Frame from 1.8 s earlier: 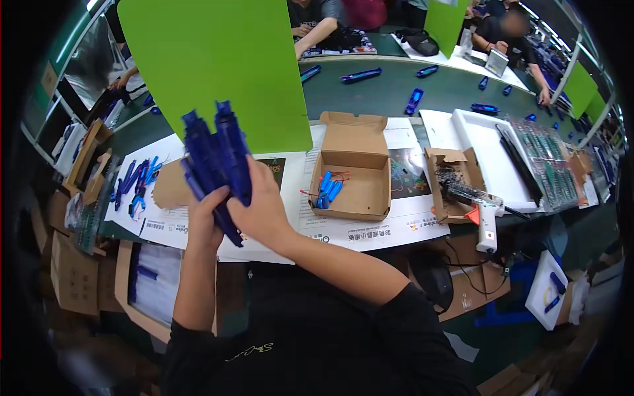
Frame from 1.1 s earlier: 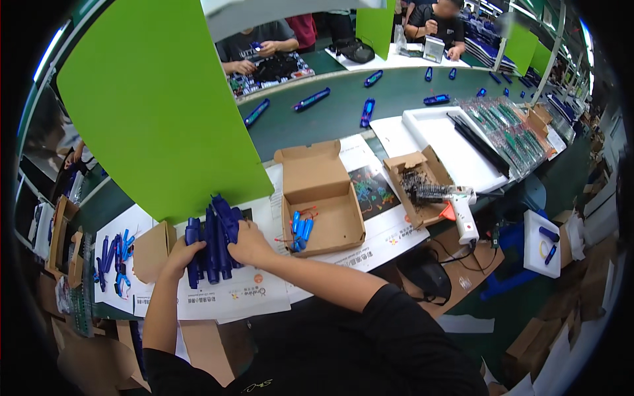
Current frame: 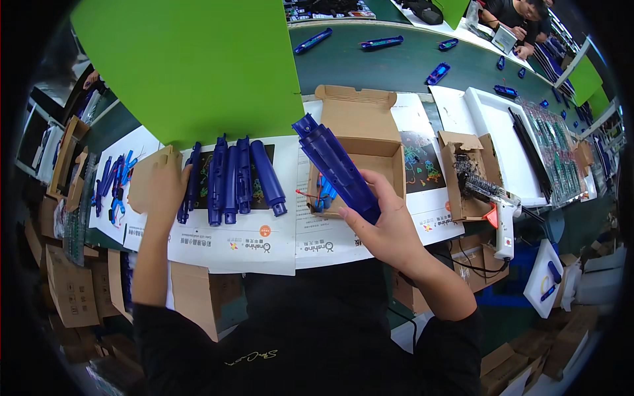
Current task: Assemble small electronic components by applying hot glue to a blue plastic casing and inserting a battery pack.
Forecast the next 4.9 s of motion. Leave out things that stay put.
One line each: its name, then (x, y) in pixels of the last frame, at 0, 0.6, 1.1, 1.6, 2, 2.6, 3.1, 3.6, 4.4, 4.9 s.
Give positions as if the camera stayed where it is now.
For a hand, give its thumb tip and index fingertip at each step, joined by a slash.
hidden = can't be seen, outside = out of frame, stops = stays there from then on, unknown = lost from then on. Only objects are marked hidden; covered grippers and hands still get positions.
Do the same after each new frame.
blue plastic casing: (337, 168) (325, 193) (273, 183) (287, 186) (305, 184) (310, 187) (313, 188) (316, 192) (319, 193) (314, 194)
white hot glue gun: (497, 197) (497, 197) (517, 185) (567, 189) (437, 176) (417, 179) (425, 181) (421, 181) (418, 178) (414, 167)
left hand: (191, 167)/(179, 157) (303, 198)/(331, 186) (252, 175)/(274, 171) (268, 178)/(290, 174) (287, 177)/(309, 172) (293, 178)/(314, 173) (296, 179)/(318, 175) (300, 184)/(319, 179) (303, 187)/(320, 181) (299, 190)/(316, 180)
right hand: (346, 211)/(358, 174) (380, 275)/(387, 248) (518, 214)/(524, 202) (560, 236)/(562, 206) (439, 251)/(424, 204) (409, 243)/(403, 226) (418, 240)/(420, 241) (421, 241)/(412, 214) (425, 240)/(408, 199) (427, 232)/(409, 181)

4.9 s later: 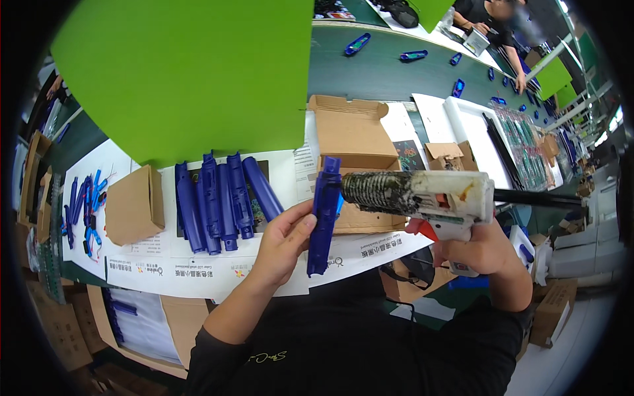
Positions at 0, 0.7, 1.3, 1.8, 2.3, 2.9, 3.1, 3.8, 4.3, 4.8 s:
blue plastic casing: (324, 216) (234, 209) (150, 281) (153, 243) (103, 294) (313, 208) (312, 211) (341, 205) (334, 205) (351, 206)
white hot glue gun: (436, 195) (484, 191) stops
blue battery pack with red wire: hidden (340, 201) (340, 201) (393, 190) (519, 147) (369, 200) (375, 204) (364, 219) (361, 230) (353, 206)
left hand: (312, 215)/(321, 200) (213, 207)/(236, 195) (135, 289)/(141, 245) (136, 264)/(140, 225) (102, 293)/(100, 269) (292, 216)/(307, 192) (297, 209)/(319, 196) (361, 217)/(346, 191) (318, 198)/(340, 201) (340, 204)/(344, 190)
right hand: (446, 247)/(426, 204) (487, 201)/(485, 215) (345, 200)/(358, 196) (397, 179)/(397, 170) (533, 147)/(529, 135) (380, 194)/(385, 187) (385, 222)/(392, 219) (371, 216)/(366, 194) (370, 225)/(366, 209) (360, 206)/(360, 193)

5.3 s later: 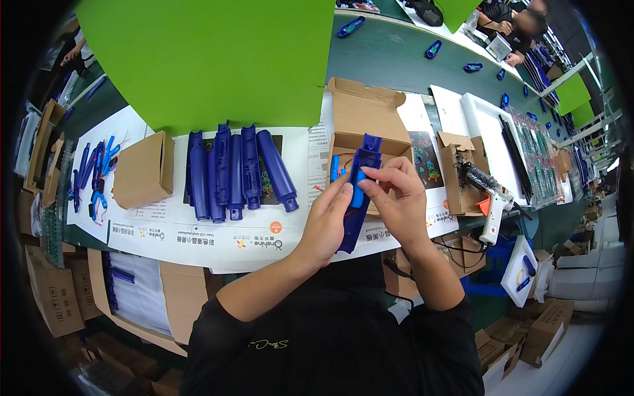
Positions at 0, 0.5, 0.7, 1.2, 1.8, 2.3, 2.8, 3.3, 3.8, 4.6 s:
blue plastic casing: (361, 193) (362, 180) (362, 165) (404, 41) (432, 60) stops
blue plastic casing: (276, 170) (276, 170) (276, 170) (276, 170) (276, 184) (254, 152) (413, 242) (276, 171) (265, 169) (340, 172)
white hot glue gun: (492, 189) (492, 189) (492, 189) (492, 189) (492, 189) (492, 189) (492, 189) (491, 192) (503, 180) (495, 190)
blue battery pack with red wire: (359, 188) (361, 178) (362, 158) (403, 40) (431, 57) stops
left hand: (348, 184)/(356, 172) (365, 188)/(367, 175) (366, 178)/(370, 165) (275, 182)/(282, 163) (284, 166)/(264, 131) (248, 154)/(242, 133) (384, 289)/(387, 246) (258, 168)/(292, 173) (246, 165)/(280, 169) (322, 162)/(354, 172)
right hand: (362, 187)/(364, 170) (382, 175)/(371, 157) (374, 156)/(357, 151) (412, 38)/(407, 45) (413, 39)/(409, 38) (543, 219)/(541, 212) (459, 214)/(445, 190) (488, 210)/(492, 218) (502, 213)/(500, 202) (486, 250)/(477, 211)

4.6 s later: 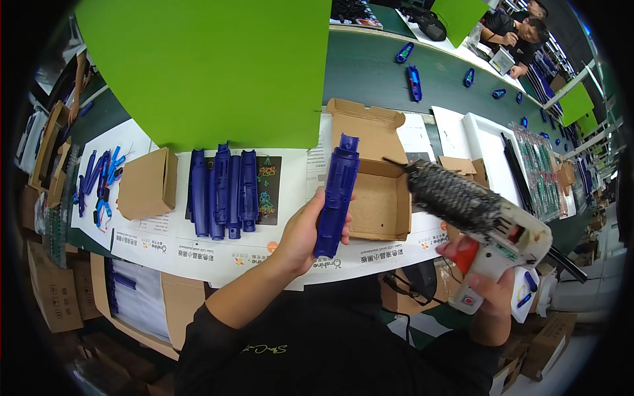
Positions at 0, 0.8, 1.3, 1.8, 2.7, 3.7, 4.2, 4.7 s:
blue plastic casing: (337, 196) (338, 191) (343, 195) (346, 199) (208, 175) (112, 253) (281, 203) (318, 188)
white hot glue gun: (488, 220) (445, 239) (453, 221) (456, 210) (539, 192) (480, 208) stops
blue battery pack with red wire: (338, 206) (338, 206) (338, 206) (338, 206) (338, 206) (340, 206) (381, 192) (345, 228)
left hand: (318, 187)/(350, 196) (319, 183)/(348, 194) (324, 187)/(351, 198) (328, 191)/(357, 200) (195, 175)/(230, 166) (110, 254)/(130, 244) (258, 204)/(293, 205) (341, 218)/(333, 195)
right hand: (476, 279)/(469, 240) (433, 288)/(424, 255) (439, 277)/(432, 247) (445, 265)/(437, 237) (532, 229)/(524, 207) (352, 207)/(344, 196) (386, 201)/(390, 190) (354, 233)/(346, 206)

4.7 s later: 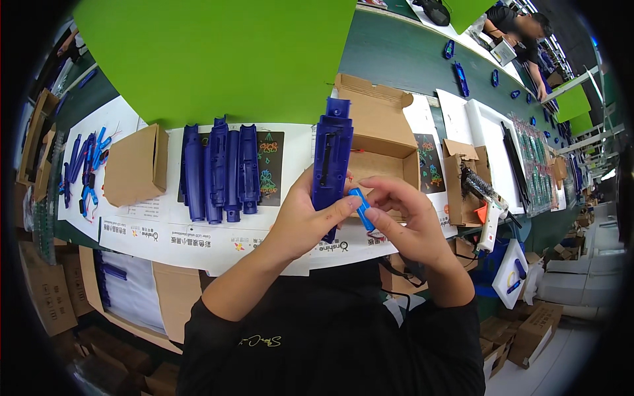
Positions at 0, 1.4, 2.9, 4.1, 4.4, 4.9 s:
blue plastic casing: (331, 166) (356, 182) (364, 172) (422, 57) stops
blue plastic casing: (249, 169) (249, 169) (249, 169) (249, 143) (301, 171) (293, 189)
blue battery pack with red wire: (362, 210) (357, 172) (363, 179) (421, 51) stops
left hand: (357, 200)/(346, 174) (335, 173)/(362, 188) (368, 194)/(368, 196) (242, 150)/(246, 137) (293, 169)/(311, 165) (274, 176)/(303, 189)
right hand: (370, 216)/(363, 187) (359, 182)/(365, 154) (373, 168)/(362, 150) (514, 200)/(515, 217) (481, 224)/(485, 225) (492, 232)/(489, 209)

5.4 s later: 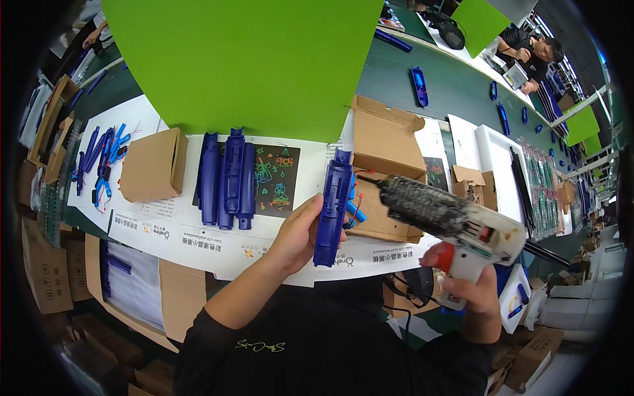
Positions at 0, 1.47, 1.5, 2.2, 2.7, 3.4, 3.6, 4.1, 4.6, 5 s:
blue plastic casing: (333, 208) (340, 207) (340, 207) (332, 202) (256, 189) (286, 204) (287, 207) (349, 198) (324, 187) (327, 193)
white hot glue gun: (468, 224) (443, 206) (444, 206) (459, 194) (492, 224) (487, 223) stops
blue battery pack with red wire: (357, 212) (357, 212) (357, 212) (357, 212) (357, 212) (357, 210) (397, 192) (387, 208) (357, 205) (419, 194)
left hand: (314, 192)/(340, 206) (326, 192)/(348, 203) (327, 193)/(348, 203) (302, 187)/(329, 196) (235, 179)/(265, 171) (263, 193)/(295, 210) (269, 194)/(300, 212) (373, 216)/(357, 190) (362, 213)/(336, 183) (321, 204)/(340, 190)
right hand: (449, 284)/(443, 245) (432, 271)/(423, 242) (433, 269)/(424, 239) (466, 250)/(457, 217) (496, 245)/(489, 246) (366, 215)/(365, 201) (396, 201)/(397, 188) (378, 206)/(386, 194) (381, 210)/(375, 198) (432, 195)/(422, 184)

